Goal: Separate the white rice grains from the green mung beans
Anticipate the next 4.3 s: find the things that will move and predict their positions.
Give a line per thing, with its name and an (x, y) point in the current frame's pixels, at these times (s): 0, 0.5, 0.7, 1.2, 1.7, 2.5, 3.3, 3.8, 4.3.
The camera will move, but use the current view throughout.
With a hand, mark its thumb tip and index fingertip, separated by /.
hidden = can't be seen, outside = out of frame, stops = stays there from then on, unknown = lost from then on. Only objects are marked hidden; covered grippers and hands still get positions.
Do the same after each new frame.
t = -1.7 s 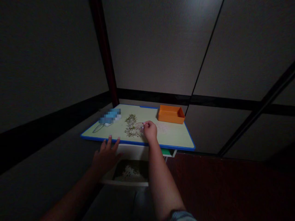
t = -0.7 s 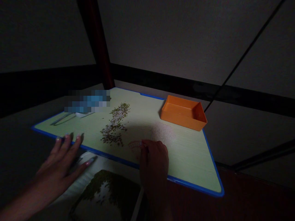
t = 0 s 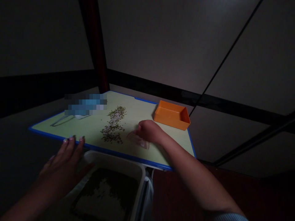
clear pink plastic protractor: (139, 140) (146, 130) (140, 129) (125, 122) (127, 130) (139, 140) (136, 146) (136, 151) (139, 143)
left hand: (90, 161)/(81, 141) (88, 166)/(85, 144) (89, 165)/(86, 145) (94, 166)/(93, 144) (96, 166)/(96, 144) (98, 167)/(94, 144) (96, 168)/(94, 145) (78, 168)/(94, 145) (87, 164)/(93, 144)
right hand: (135, 132)/(139, 134) (145, 123)/(149, 126) (141, 122)/(143, 125) (126, 120)/(127, 122) (128, 125)/(128, 127) (136, 135)/(140, 136) (132, 142)/(137, 143) (130, 146)/(135, 146) (133, 139)/(139, 140)

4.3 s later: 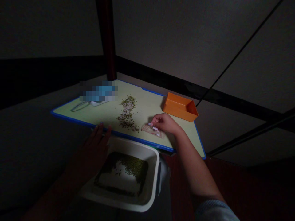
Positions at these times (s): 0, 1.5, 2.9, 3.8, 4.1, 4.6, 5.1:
clear pink plastic protractor: (153, 130) (152, 128) (150, 132) (149, 134) (148, 135) (150, 133) (150, 126)
right hand: (148, 126)/(153, 127) (149, 123)/(153, 125) (146, 127)/(149, 129) (145, 129)/(147, 131) (144, 130)/(148, 132) (145, 128)/(148, 130) (149, 120)/(151, 123)

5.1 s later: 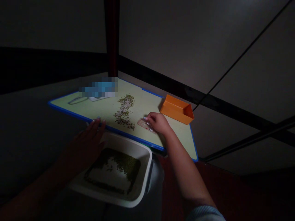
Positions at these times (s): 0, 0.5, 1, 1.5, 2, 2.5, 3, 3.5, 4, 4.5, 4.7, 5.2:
right hand: (146, 119)/(147, 122) (141, 126)/(144, 128) (142, 125)/(146, 127) (143, 123)/(146, 126) (142, 123)/(145, 126) (145, 122)/(146, 125) stops

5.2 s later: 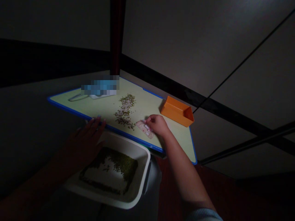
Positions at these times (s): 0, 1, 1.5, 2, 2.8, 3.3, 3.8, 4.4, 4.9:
clear pink plastic protractor: (144, 128) (148, 123) (157, 120) (169, 122) (149, 123) (119, 123) (137, 121) (149, 118) (163, 132)
left hand: (105, 143)/(104, 123) (104, 141)/(105, 123) (101, 141)/(104, 123) (96, 144)/(102, 125) (105, 139)/(109, 122) (105, 141)/(102, 120) (106, 142)/(102, 121) (99, 145)/(99, 123) unknown
right hand: (144, 121)/(147, 125) (151, 117)/(151, 120) (159, 114)/(161, 118) (172, 116)/(172, 119) (153, 119)/(153, 121) (118, 117)/(122, 119) (138, 116)/(140, 118) (150, 114)/(151, 117) (161, 127)/(164, 130)

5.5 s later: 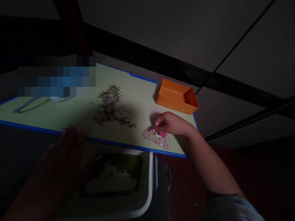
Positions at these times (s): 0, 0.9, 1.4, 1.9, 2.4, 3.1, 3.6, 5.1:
clear pink plastic protractor: (156, 138) (148, 135) (146, 138) (146, 141) (146, 141) (146, 141) (146, 141) (149, 136)
right hand: (153, 131)/(159, 134) (144, 127)/(149, 131) (140, 131)/(147, 133) (139, 134)/(146, 135) (139, 134)/(146, 136) (139, 134)/(146, 136) (139, 134)/(145, 136) (143, 128)/(150, 132)

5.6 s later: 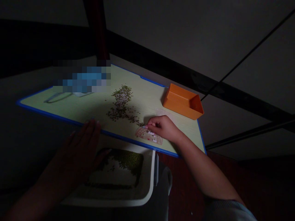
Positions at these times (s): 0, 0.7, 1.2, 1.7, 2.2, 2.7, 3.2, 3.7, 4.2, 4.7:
clear pink plastic protractor: (149, 134) (151, 133) (157, 131) (161, 126) (156, 126) (157, 129) (153, 122) (153, 129) (156, 131) (154, 133)
right hand: (145, 128)/(149, 131) (149, 126)/(153, 130) (157, 122)/(160, 127) (163, 117)/(165, 122) (156, 118)/(158, 121) (157, 121)/(160, 125) (154, 116)/(155, 118) (152, 122)/(154, 125) (155, 124)/(158, 127) (150, 126)/(155, 130)

